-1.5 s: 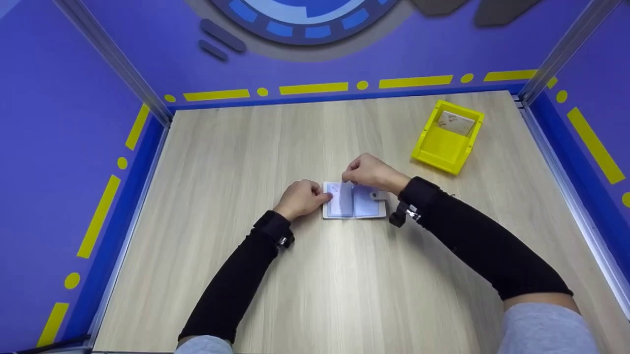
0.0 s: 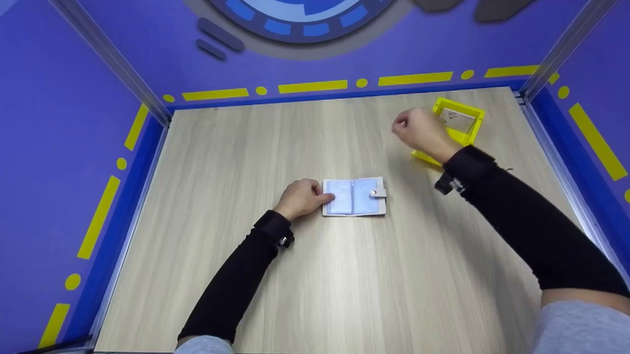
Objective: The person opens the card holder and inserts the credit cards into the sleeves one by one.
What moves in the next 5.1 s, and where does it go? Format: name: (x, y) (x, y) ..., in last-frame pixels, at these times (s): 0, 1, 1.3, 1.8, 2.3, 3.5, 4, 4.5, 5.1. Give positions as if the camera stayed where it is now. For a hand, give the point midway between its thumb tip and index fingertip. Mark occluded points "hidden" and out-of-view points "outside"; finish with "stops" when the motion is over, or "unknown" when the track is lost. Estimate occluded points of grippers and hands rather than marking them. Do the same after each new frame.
pale pink patterned card: (457, 121) (453, 120) (454, 120) (454, 117) (454, 114) (368, 172) (365, 187) (362, 189) (356, 194)
right hand: (398, 132) (477, 115) (477, 114) (480, 113) (475, 116) (386, 177) (384, 192) (382, 198) (371, 207)

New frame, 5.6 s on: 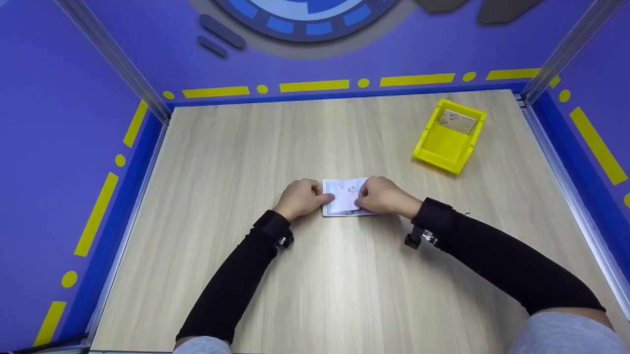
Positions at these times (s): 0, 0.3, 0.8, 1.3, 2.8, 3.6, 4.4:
right hand: (363, 209) (361, 209) (359, 207) (358, 207) (376, 179) (376, 187) (377, 185)

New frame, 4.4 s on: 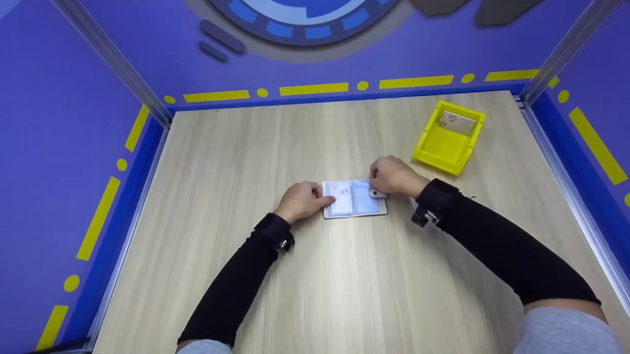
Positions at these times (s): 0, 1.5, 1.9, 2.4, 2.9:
right hand: (376, 187) (352, 180) (342, 185) (342, 188) (347, 188)

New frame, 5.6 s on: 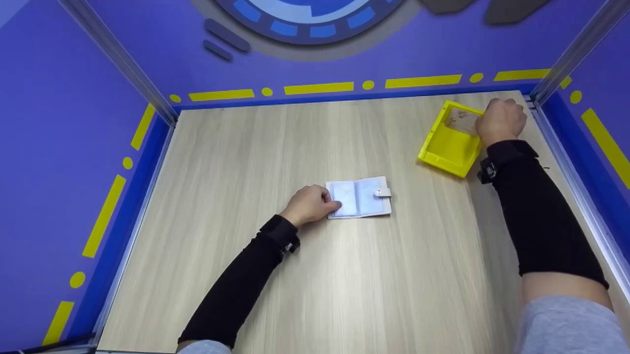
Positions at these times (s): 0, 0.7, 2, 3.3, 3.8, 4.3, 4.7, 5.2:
pale pink patterned card: (463, 120) (463, 119) (398, 139) (370, 191) (366, 194) (366, 198) (361, 196) (357, 196)
right hand: (491, 119) (489, 118) (416, 148) (393, 199) (387, 208) (387, 210) (380, 210) (378, 210)

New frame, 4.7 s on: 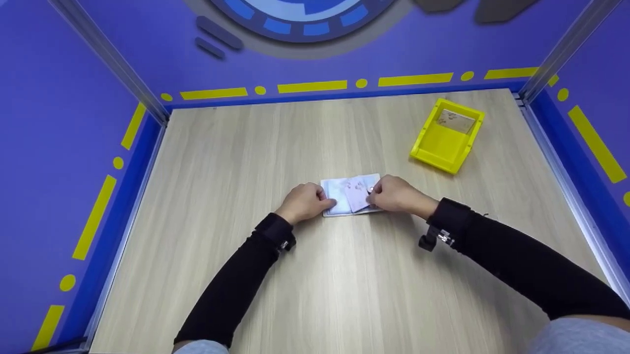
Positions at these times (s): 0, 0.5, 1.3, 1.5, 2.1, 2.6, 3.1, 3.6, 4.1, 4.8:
pale pink patterned card: (356, 194) (352, 193) (351, 192) (349, 192) (341, 192) (337, 191) (336, 191) (335, 191) (334, 192) (346, 189)
left hand: (333, 209) (332, 209) (332, 208) (332, 208) (330, 206) (327, 206) (327, 206) (326, 205) (325, 205) (322, 201)
right hand: (375, 207) (373, 207) (371, 208) (368, 209) (365, 209) (360, 208) (358, 204) (355, 195) (356, 197) (379, 189)

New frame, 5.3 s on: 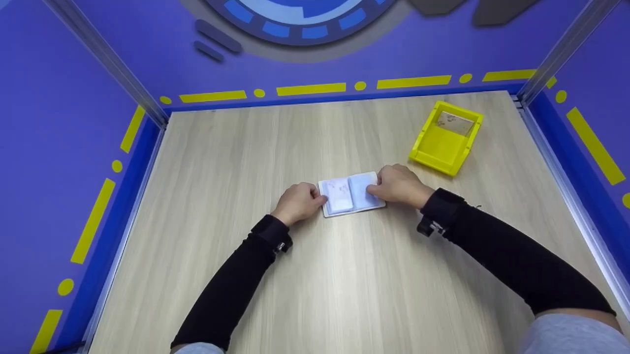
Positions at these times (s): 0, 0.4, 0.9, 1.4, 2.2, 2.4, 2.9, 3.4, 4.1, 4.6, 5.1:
white card holder with clear sleeves: (351, 194) (353, 193) (369, 190) (356, 193) (355, 197) (355, 196) (354, 196) (354, 191) (351, 191) (360, 180) (361, 156)
right hand: (379, 196) (390, 184) (399, 170) (362, 178) (335, 192) (336, 194) (341, 193) (366, 187) (364, 188) (368, 175) (366, 164)

